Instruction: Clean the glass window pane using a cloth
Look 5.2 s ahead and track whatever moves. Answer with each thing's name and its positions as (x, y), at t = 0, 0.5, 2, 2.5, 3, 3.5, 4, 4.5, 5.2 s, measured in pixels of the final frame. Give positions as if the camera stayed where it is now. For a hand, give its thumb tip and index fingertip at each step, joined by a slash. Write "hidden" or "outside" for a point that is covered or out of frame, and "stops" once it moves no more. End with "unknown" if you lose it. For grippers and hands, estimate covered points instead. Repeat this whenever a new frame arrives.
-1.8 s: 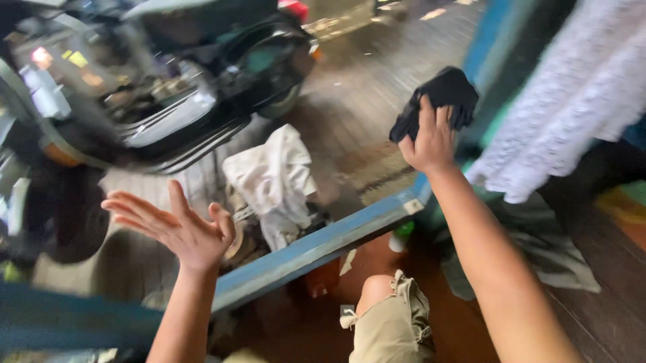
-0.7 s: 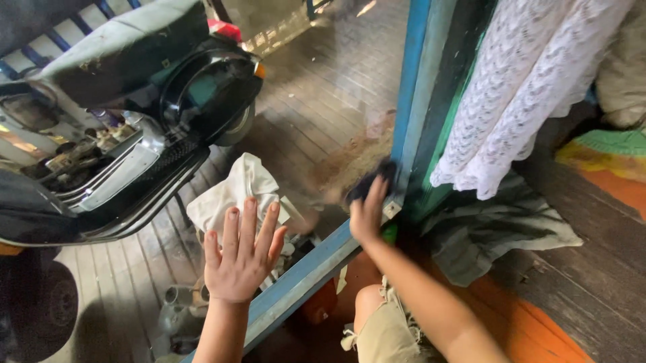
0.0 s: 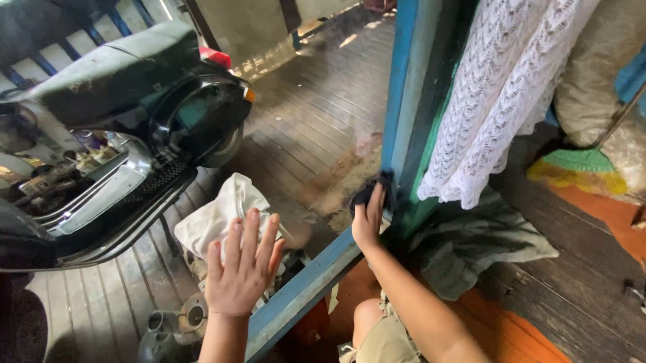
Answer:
black cleaning cloth: (371, 196) (381, 142) (357, 174) (191, 262) (105, 327) outside (263, 323) (275, 257) (343, 224)
left hand: (281, 238)/(272, 213) (282, 235)/(276, 209) (265, 256)/(256, 226) outside outside outside outside (160, 359)/outside (156, 361)/outside
right hand: (359, 195)/(378, 177) (360, 151)/(382, 130) (330, 178)/(357, 159) (157, 304)/(140, 271) outside/(71, 362) outside (279, 331)/(266, 326) (272, 289)/(257, 278) (331, 254)/(331, 239)

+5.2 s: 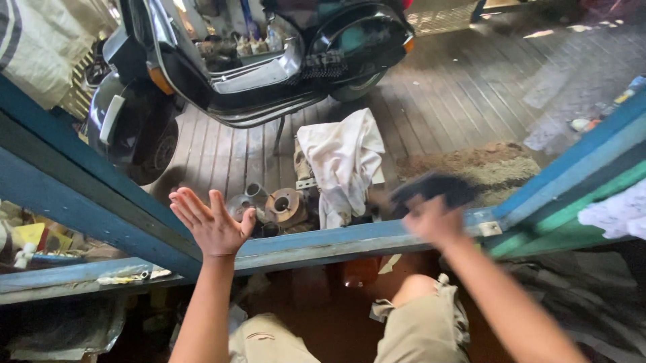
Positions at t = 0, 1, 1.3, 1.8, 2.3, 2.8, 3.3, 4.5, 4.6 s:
black cleaning cloth: (434, 194) (517, 150) (538, 152) (448, 204) (444, 209) (514, 133) (484, 159) (238, 207) (228, 196)
left hand: (251, 209)/(212, 190) (398, 167)/(415, 138) (400, 166)/(421, 136) (399, 168)/(419, 137) (403, 157)/(422, 133) (400, 155)/(423, 128) (269, 195)/(240, 166) (145, 233)/(70, 239) (152, 229)/(77, 235)
right hand: (407, 214)/(413, 201) (464, 169)/(507, 145) (502, 156)/(551, 146) (443, 195)/(467, 196) (451, 198)/(462, 200) (499, 123)/(538, 120) (442, 175)/(484, 152) (249, 226)/(232, 220) (228, 227)/(234, 223)

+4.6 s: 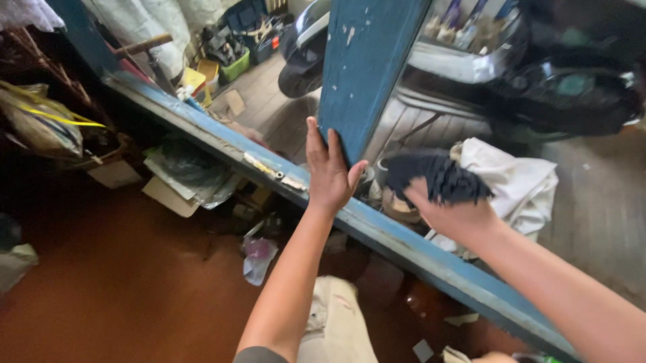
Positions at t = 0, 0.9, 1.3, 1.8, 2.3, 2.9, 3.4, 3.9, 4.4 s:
black cleaning cloth: (434, 178) (392, 187) (400, 182) (478, 194) outside outside outside outside outside
left hand: (366, 162)/(329, 128) (368, 167)/(335, 131) (369, 165)/(339, 131) (369, 150)/(361, 127) outside outside outside outside outside
right hand: (414, 203)/(416, 203) (392, 203)/(389, 187) (398, 201)/(386, 184) (484, 220)/(461, 196) (617, 298)/(631, 279) outside outside outside outside

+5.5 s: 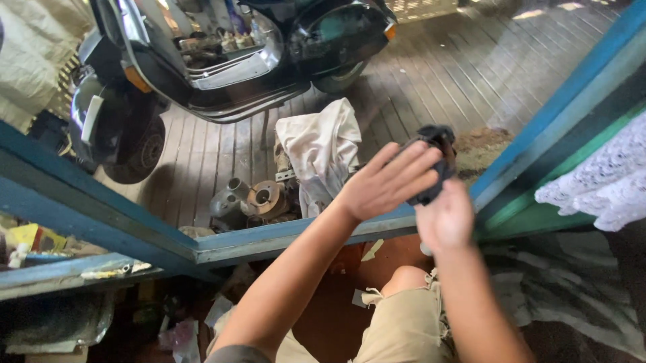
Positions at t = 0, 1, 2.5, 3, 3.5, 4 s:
black cleaning cloth: (428, 163) (349, 130) (177, 197) (214, 227) (272, 243) (275, 273)
left hand: (410, 183)/(436, 160) (345, 164)/(350, 155) (210, 206)/(176, 189) (243, 230)/(220, 220) (289, 248)/(268, 239) (259, 271)/(270, 260)
right hand: (451, 178)/(445, 138) (428, 133)/(473, 108) (361, 129)/(381, 92) (387, 122)/(399, 135) unknown

